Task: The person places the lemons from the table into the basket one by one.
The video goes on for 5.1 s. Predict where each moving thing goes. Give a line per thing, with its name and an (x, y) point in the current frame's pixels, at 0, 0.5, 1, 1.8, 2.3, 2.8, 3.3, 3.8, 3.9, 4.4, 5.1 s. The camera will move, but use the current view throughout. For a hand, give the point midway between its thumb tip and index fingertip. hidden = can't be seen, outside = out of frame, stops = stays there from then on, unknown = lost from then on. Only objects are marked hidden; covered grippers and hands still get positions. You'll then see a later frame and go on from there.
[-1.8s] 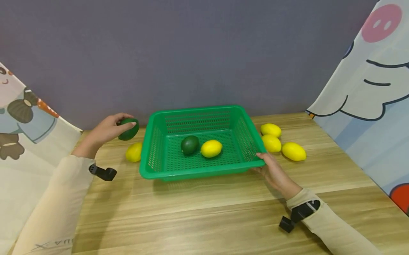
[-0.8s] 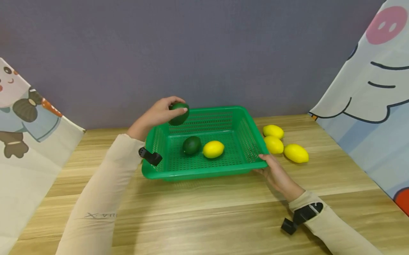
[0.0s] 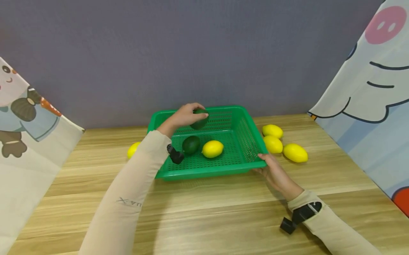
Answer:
dark green lime: (199, 119) (202, 126) (206, 130) (206, 135) (208, 137) stops
left hand: (208, 112) (212, 119) (216, 123) (217, 129) (219, 132) (219, 134) (217, 133) (212, 127) (211, 126) (206, 119) (184, 111)

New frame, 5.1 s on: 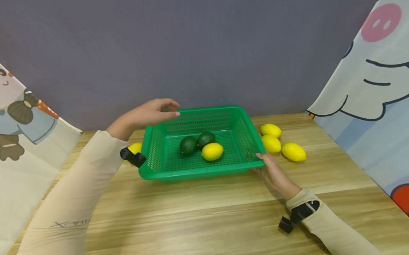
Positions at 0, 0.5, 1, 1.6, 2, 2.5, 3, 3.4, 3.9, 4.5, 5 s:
yellow lemon: (135, 151) (135, 151) (135, 151) (135, 151) (135, 151) (135, 151) (135, 151) (134, 152) (136, 152) (134, 147) (131, 142)
left hand: (181, 111) (154, 115) (143, 125) (139, 133) (139, 136) (139, 138) (140, 142) (141, 145) (142, 147) (139, 143) (136, 137)

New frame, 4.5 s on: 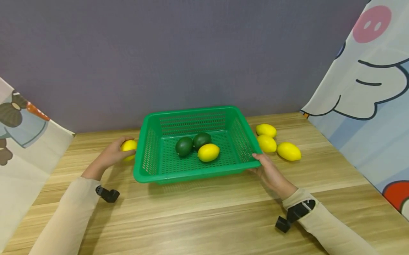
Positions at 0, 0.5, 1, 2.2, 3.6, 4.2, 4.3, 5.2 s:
yellow lemon: (129, 149) (126, 144) (123, 140) (139, 128) (175, 119) (189, 115) (191, 116) (212, 124)
left hand: (134, 145) (131, 139) (129, 134) (147, 122) (185, 115) (198, 112) (201, 112) (221, 121)

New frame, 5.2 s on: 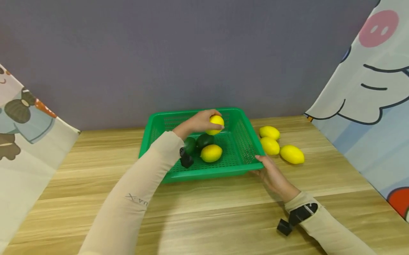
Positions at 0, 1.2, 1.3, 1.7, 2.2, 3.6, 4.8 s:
yellow lemon: (215, 125) (225, 138) (225, 140) (225, 142) (226, 144) (221, 145) (221, 145)
left hand: (224, 122) (235, 138) (235, 138) (235, 141) (236, 143) (214, 125) (154, 137)

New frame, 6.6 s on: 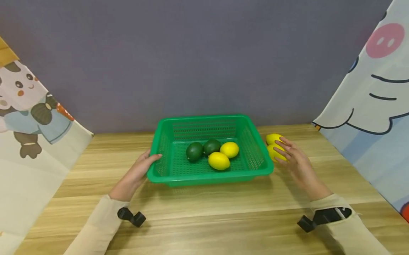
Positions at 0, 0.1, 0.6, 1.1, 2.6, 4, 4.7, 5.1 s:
yellow lemon: (299, 162) (299, 162) (299, 162) (299, 162) (295, 145) (244, 122) (228, 123) (227, 129)
right hand: (286, 143) (287, 142) (297, 141) (299, 150) (293, 142) (241, 120) (225, 120) (222, 127)

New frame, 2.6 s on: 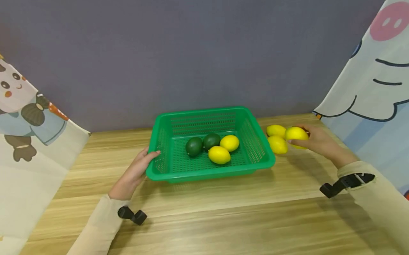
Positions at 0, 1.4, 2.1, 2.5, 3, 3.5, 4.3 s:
yellow lemon: (297, 137) (244, 116) (228, 117) (226, 123) (225, 128) (227, 134) (229, 137)
right hand: (294, 133) (241, 113) (224, 114) (222, 121) (221, 126) (223, 134) (225, 127)

